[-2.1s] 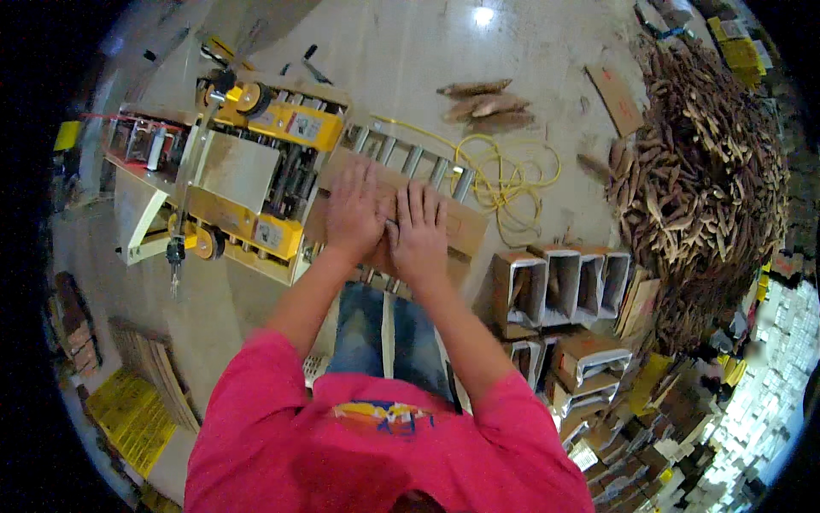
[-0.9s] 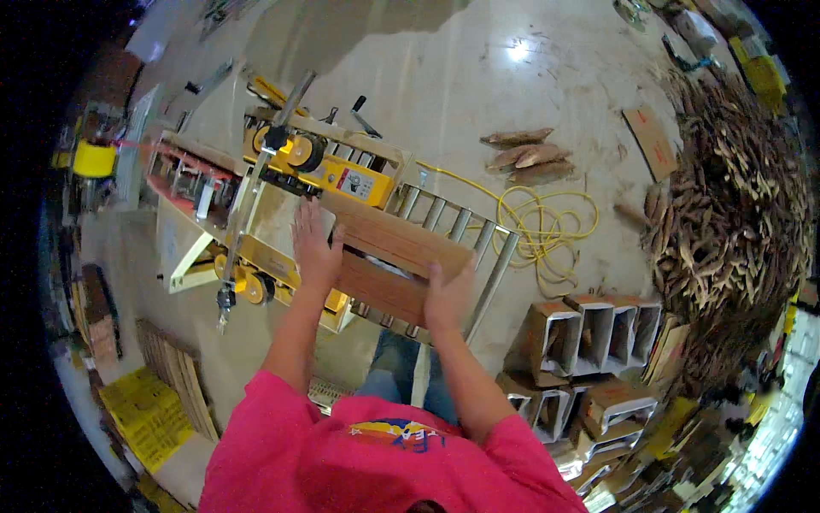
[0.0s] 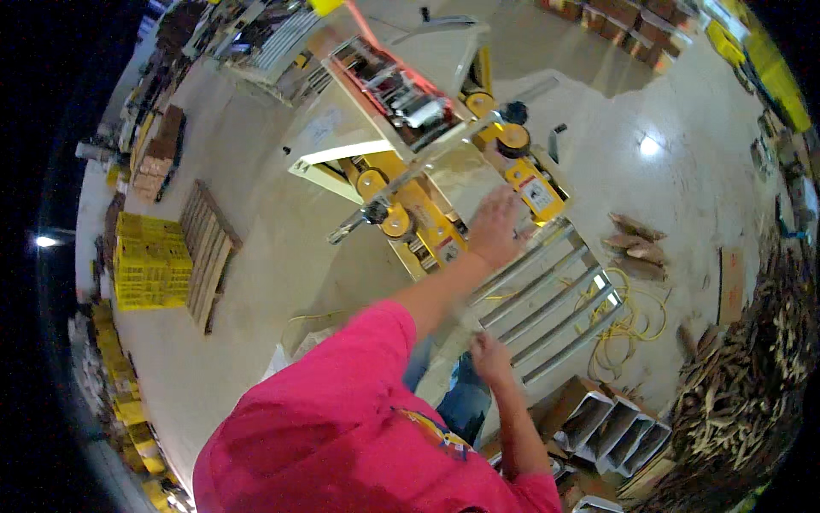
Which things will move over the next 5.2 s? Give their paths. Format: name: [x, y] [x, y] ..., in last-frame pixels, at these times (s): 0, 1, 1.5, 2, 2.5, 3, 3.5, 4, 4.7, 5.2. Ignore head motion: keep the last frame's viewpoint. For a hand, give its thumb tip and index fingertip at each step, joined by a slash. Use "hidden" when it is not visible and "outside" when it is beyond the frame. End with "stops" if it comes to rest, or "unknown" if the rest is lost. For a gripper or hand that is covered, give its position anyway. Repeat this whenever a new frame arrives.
brown cardboard box with red print: [471, 221] [428, 83] [428, 83] [405, 83] [375, 74] [332, 55] [332, 55] hidden hidden hidden
brown cardboard box with red print: hidden [316, 38] [329, 37] [334, 35] [334, 35] [334, 35] hidden hidden hidden hidden
left hand: [531, 229]/[517, 191] [234, 259]/[234, 263] [263, 115]/[264, 115] [290, 98]/[293, 98] [295, 105]/[297, 107] [247, 141]/[254, 140] [291, 202]/[300, 200] [369, 322]/[377, 319] [515, 481]/[511, 474] [508, 474]/[503, 467]
right hand: [470, 346]/[474, 337] [302, 42]/[313, 21] [325, 22]/[341, 14] [355, 26]/[368, 23] [355, 32]/[363, 28] [266, 188]/[271, 190] [270, 310]/[271, 313] [340, 416]/[347, 414] [455, 489]/[452, 484] [473, 484]/[469, 479]

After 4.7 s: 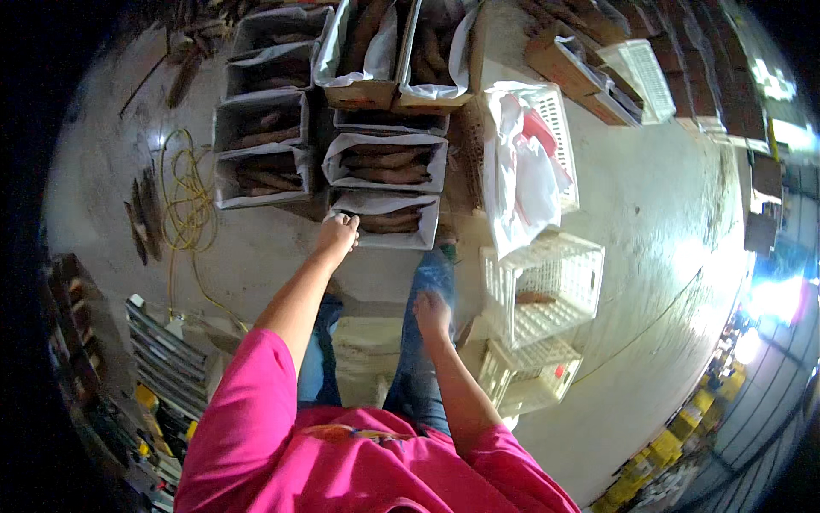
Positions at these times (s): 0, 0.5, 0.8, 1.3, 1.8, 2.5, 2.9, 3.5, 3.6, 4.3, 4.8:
paper-lined cardboard box of cassava: [384, 163] [389, 165] [385, 195] [368, 246] [159, 336] [138, 400] [140, 402] [129, 413] [126, 408] [135, 397] [140, 390]
paper-lined cardboard box of cassava: [384, 219] [376, 230] [354, 252] [356, 344] [218, 451] [162, 457] [146, 470] stops
left hand: [359, 218]/[355, 229] [406, 186]/[402, 196] [394, 221]/[387, 226] [383, 297]/[385, 296] [177, 413]/[185, 404] [153, 404]/[170, 406] [159, 429]/[161, 428] [147, 430]/[144, 427] [134, 416]/[134, 415] [135, 427]/[124, 428] [149, 407]/[148, 402]
right hand: [420, 296]/[419, 297] [460, 211]/[458, 215] [447, 191]/[432, 194] [476, 239]/[460, 243] [215, 240]/[221, 239] [117, 348]/[128, 330] [141, 378]/[135, 374] [127, 404]/[123, 395] [105, 391]/[101, 381] [139, 359]/[138, 347] [154, 387]/[155, 372]

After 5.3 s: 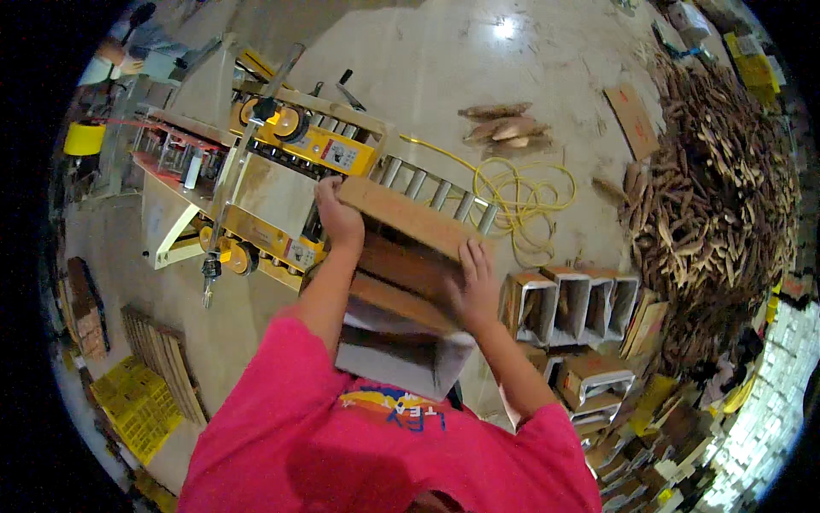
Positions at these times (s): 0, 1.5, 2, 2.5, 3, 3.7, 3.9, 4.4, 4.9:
paper-lined cardboard box of cassava: [400, 353] [435, 322] [437, 269] [424, 252] [440, 263] [434, 265] [430, 265] [427, 254] [418, 243]
left hand: [343, 194]/[336, 181] [348, 279]/[340, 265] [333, 253]/[323, 249] [398, 231]/[392, 227] [378, 253]/[355, 213] [392, 263]/[367, 235] [401, 269]/[389, 260] [395, 237]/[383, 232] [363, 226]/[343, 194]
right hand: [449, 281]/[464, 246] [485, 312]/[474, 307] [507, 307]/[495, 304] [402, 263]/[406, 259] [475, 297]/[504, 279] [490, 247]/[504, 224] [486, 268]/[496, 232] [463, 294]/[476, 263] [471, 276]/[487, 251]

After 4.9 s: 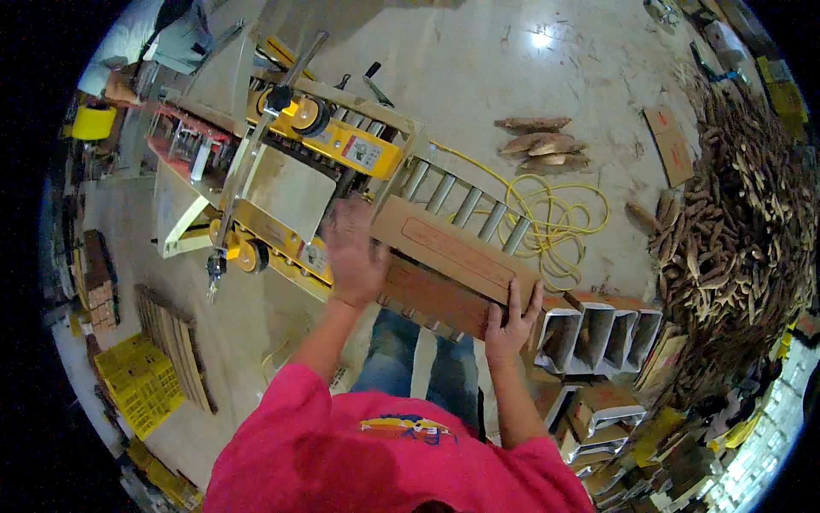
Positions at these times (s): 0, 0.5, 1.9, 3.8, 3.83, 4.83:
paper-lined cardboard box of cassava: [442, 267] [361, 212] hidden hidden hidden hidden
paper-lined cardboard box of cassava: [555, 336] [555, 336] [556, 340] [450, 264] [451, 264] [451, 281]
left hand: [383, 238]/[363, 201] [345, 208]/[320, 180] [533, 381]/[537, 370] [380, 204]/[379, 212] [383, 202]/[381, 209] [420, 291]/[406, 263]
right hand: [496, 303]/[517, 278] [375, 246]/[385, 212] [504, 391]/[499, 389] [537, 264]/[543, 259] [538, 261]/[542, 257] [461, 325]/[481, 309]

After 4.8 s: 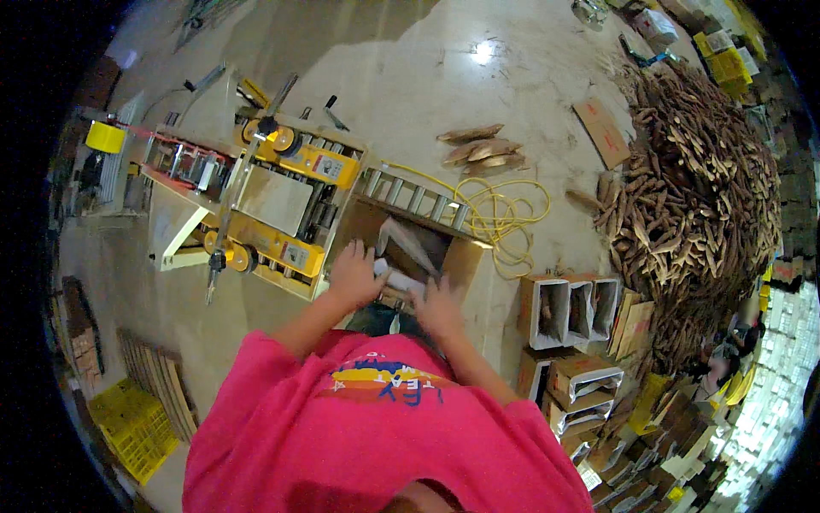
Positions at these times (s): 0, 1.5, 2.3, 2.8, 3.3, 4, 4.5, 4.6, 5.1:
paper-lined cardboard box of cassava: hidden hidden [140, 156] [140, 156] [154, 145] [130, 162] [91, 154] stops
paper-lined cardboard box of cassava: [407, 256] [402, 249] [303, 231] hidden hidden [147, 141] stops
left hand: [384, 267]/[370, 247] [374, 216]/[359, 189] [327, 236]/[318, 212] [125, 246]/[130, 244] [146, 230]/[151, 233] [121, 184]/[133, 177] [90, 174]/[94, 175] [95, 171]/[89, 169] [97, 175]/[92, 164]
right hand: [421, 292]/[436, 278] [445, 269]/[473, 248] [356, 218]/[367, 206] [125, 238]/[125, 222] [149, 130]/[158, 116] [140, 127]/[147, 111] [104, 129]/[104, 115] [105, 129]/[106, 114] [92, 158]/[96, 145]

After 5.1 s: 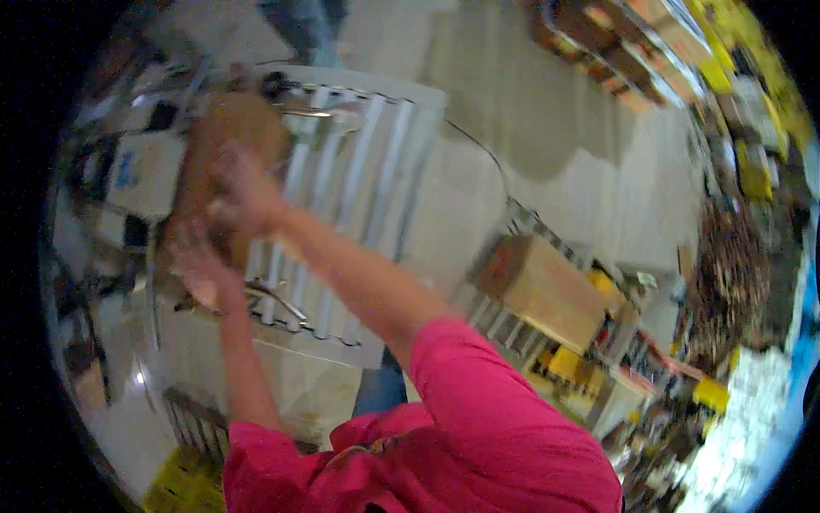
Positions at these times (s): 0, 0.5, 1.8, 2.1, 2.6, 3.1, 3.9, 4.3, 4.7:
paper-lined cardboard box of cassava: [545, 289] [545, 289] [332, 242] [322, 205] [327, 346] hidden hidden hidden hidden
left hand: [228, 256]/[201, 222] [461, 270]/[461, 255] [327, 309]/[287, 282] [313, 269]/[290, 242] [383, 306]/[391, 280] [554, 482]/[556, 476] [653, 442]/[653, 440] [651, 427]/[650, 424] [658, 422]/[658, 413]
right hand: [217, 214]/[222, 169] [566, 309]/[588, 310] [365, 194]/[426, 171] [301, 215]/[329, 180] [469, 422]/[460, 414] outside [544, 481]/[541, 480] [615, 446]/[615, 443] [631, 423]/[631, 416]

